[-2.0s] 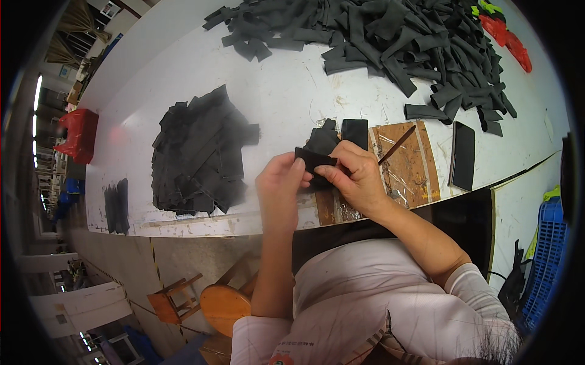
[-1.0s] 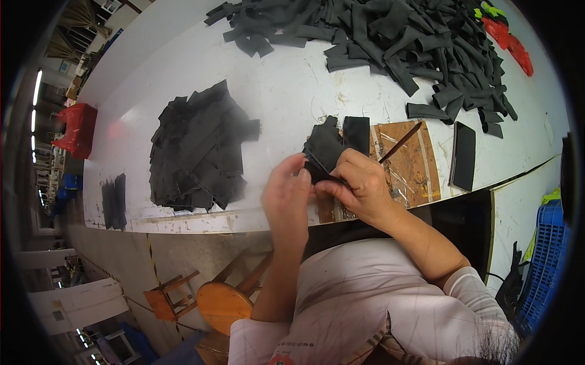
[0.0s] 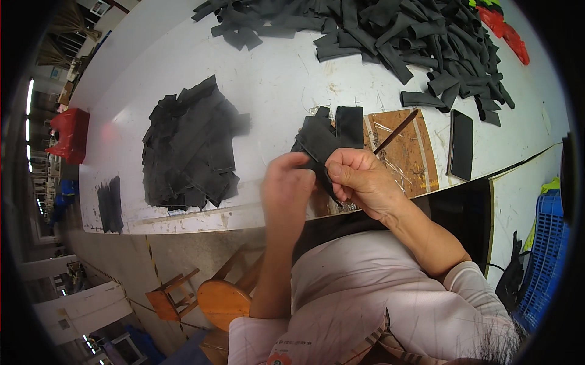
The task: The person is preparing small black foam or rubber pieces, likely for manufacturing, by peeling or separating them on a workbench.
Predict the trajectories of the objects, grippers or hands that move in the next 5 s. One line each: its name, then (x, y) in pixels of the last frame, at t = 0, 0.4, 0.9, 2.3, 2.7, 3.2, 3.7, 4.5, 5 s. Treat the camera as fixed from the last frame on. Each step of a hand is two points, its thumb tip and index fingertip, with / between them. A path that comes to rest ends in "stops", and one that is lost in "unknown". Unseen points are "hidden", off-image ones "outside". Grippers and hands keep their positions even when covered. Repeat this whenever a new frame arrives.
black fabric sleeve: (324, 178) (323, 184) (328, 192) (363, 201) (349, 190) (384, 127) (366, 128) (385, 132) (400, 133)
left hand: (309, 175)/(308, 165) (318, 188)/(313, 180) (318, 189)/(317, 188) (351, 220)/(364, 168) (342, 187)/(339, 170) (355, 114)/(377, 96) (340, 126)/(355, 109) (371, 126)/(376, 120) (400, 137)/(396, 120)
right hand: (331, 165)/(329, 178) (322, 172)/(323, 184) (336, 180)/(341, 187) (360, 166)/(351, 165) (363, 180)/(368, 181) (397, 109)/(399, 128) (379, 119)/(384, 138) (396, 125)/(397, 120) (386, 154)/(392, 150)

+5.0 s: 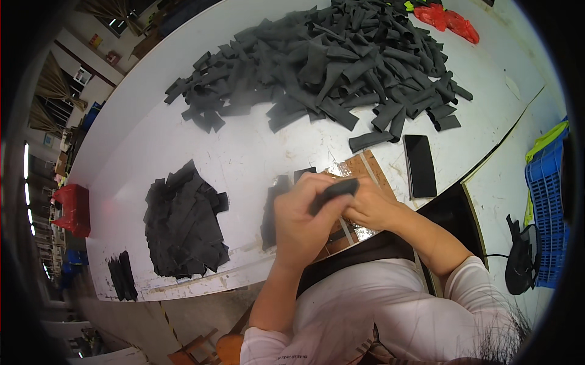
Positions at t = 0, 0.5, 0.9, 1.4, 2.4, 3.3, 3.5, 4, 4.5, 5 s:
black fabric sleeve: (335, 192) (301, 202) (301, 199) hidden hidden hidden hidden hidden hidden hidden
black fabric sleeve: hidden hidden hidden hidden hidden hidden hidden (280, 219) (294, 229) (326, 251)
large heap of dark fabric sleeves: (329, 68) (329, 68) (329, 68) (330, 54) (310, 59) (300, 47) (298, 49) (323, 61) stops
left hand: (331, 198)/(325, 185) (269, 204)/(282, 193) (268, 196)/(278, 187) (241, 191)/(236, 189) (247, 198)/(243, 197) (247, 196)/(245, 196) (244, 191)/(244, 193) (259, 200)/(254, 195) (278, 231)/(274, 230) (300, 250)/(304, 238)
right hand: (329, 211)/(336, 205) (324, 208)/(335, 201) (319, 208)/(330, 200) (322, 122)/(310, 108) (313, 52)/(315, 27) (299, 108)/(287, 105) (312, 82)/(299, 75) (385, 188)/(380, 180) (321, 245)/(320, 230) (328, 251)/(326, 245)

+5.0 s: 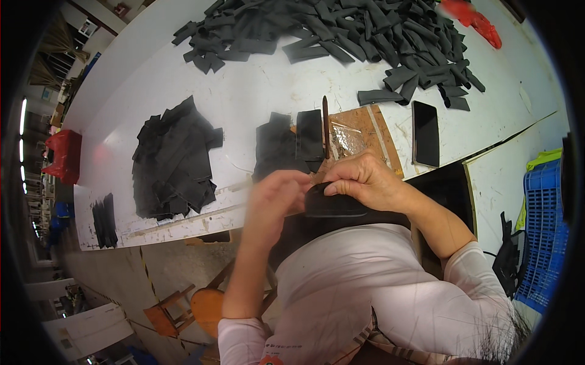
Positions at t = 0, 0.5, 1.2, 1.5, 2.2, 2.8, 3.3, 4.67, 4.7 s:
black fabric sleeve: (322, 199) (318, 211) (321, 183) (314, 173) (328, 176) (329, 162) (307, 122) (319, 125) (324, 120)
left hand: (297, 187)/(302, 176) (311, 212)/(312, 203) (313, 181)/(313, 175) (306, 177)/(301, 166) (318, 187)/(317, 170) (327, 174)/(320, 165) (291, 112)/(311, 91) (335, 122)/(336, 113) (339, 122)/(340, 114)
right hand: (327, 193)/(326, 187) (325, 208)/(325, 204) (327, 183)/(323, 175) (326, 178)/(326, 174) (332, 172)/(336, 178) (347, 163)/(350, 167) (325, 103)/(334, 120) (325, 138)/(331, 136) (327, 137)/(332, 134)

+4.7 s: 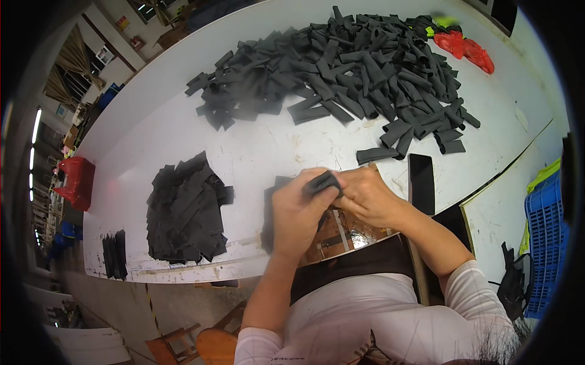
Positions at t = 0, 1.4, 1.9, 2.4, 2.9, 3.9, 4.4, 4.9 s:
black fabric sleeve: (322, 183) (326, 192) (310, 200) (354, 49) hidden hidden hidden hidden
black fabric sleeve: hidden hidden hidden (283, 204) (288, 219) (325, 258) (324, 258) (329, 262)
left hand: (331, 191)/(332, 184) (330, 191)/(331, 184) (285, 194)/(294, 188) (298, 195)/(284, 187) (275, 212)/(272, 210) (308, 250)/(312, 247) (313, 255)/(315, 252) (314, 252)/(316, 252)
right hand: (322, 203)/(327, 198) (323, 208)/(330, 206) (319, 214)/(336, 208) (342, 104)/(352, 123) (335, 232)/(341, 226) (334, 255)/(333, 250) (336, 254)/(332, 251) (335, 262)/(335, 255)

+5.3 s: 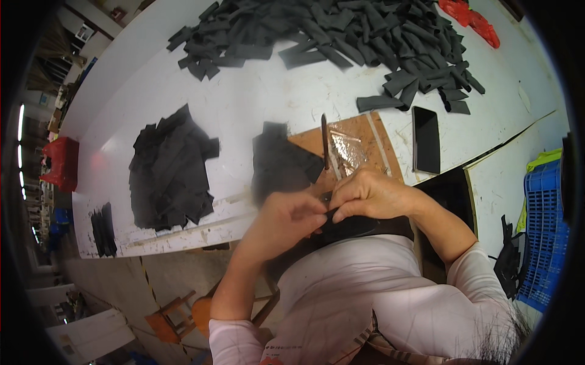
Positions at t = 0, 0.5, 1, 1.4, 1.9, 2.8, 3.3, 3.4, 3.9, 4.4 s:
black fabric sleeve: (330, 222) (324, 205) (323, 192) (324, 185) (324, 171) (320, 152) (284, 139) (296, 144) (319, 139) outside
left hand: (324, 219)/(324, 213) (322, 209)/(318, 207) (314, 193)/(309, 183) (309, 194)/(302, 174) (321, 182)/(314, 172) (318, 157)/(315, 135) (284, 150)/(285, 137) (278, 156)/(280, 143) (317, 139)/(318, 123) (287, 177)/(278, 161)
right hand: (338, 223)/(336, 215) (329, 210)/(330, 190) (332, 187)/(333, 183) (328, 182)/(330, 190) (337, 167)/(342, 175) (319, 143)/(324, 156) (321, 157)/(324, 138) (320, 156)/(326, 144) (331, 154)/(332, 148) outside/(334, 14)

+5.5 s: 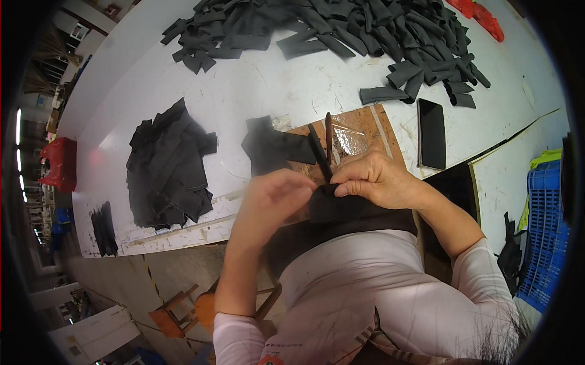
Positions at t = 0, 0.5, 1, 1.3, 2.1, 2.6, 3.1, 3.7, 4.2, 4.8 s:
black fabric sleeve: (327, 201) (332, 189) (335, 174) (329, 182) (306, 147) (336, 135) (328, 128) (314, 143) (325, 135) (316, 145)
left hand: (307, 190)/(311, 189) (331, 195)/(326, 190) (329, 196)/(320, 173) (320, 185)/(313, 167) (279, 142)/(295, 103) (321, 139)/(324, 120) (346, 140)/(340, 121) (289, 138)/(296, 125) (306, 135)/(306, 116) (307, 136)/(307, 122)
right hand: (338, 191)/(334, 186) (335, 204)/(336, 187) (346, 187)/(347, 185) (339, 182)/(344, 187) (327, 104)/(337, 122) (340, 121)/(342, 117) (335, 147)/(340, 139) (330, 159)/(339, 150) (334, 155)/(345, 150) (333, 157)/(337, 153)

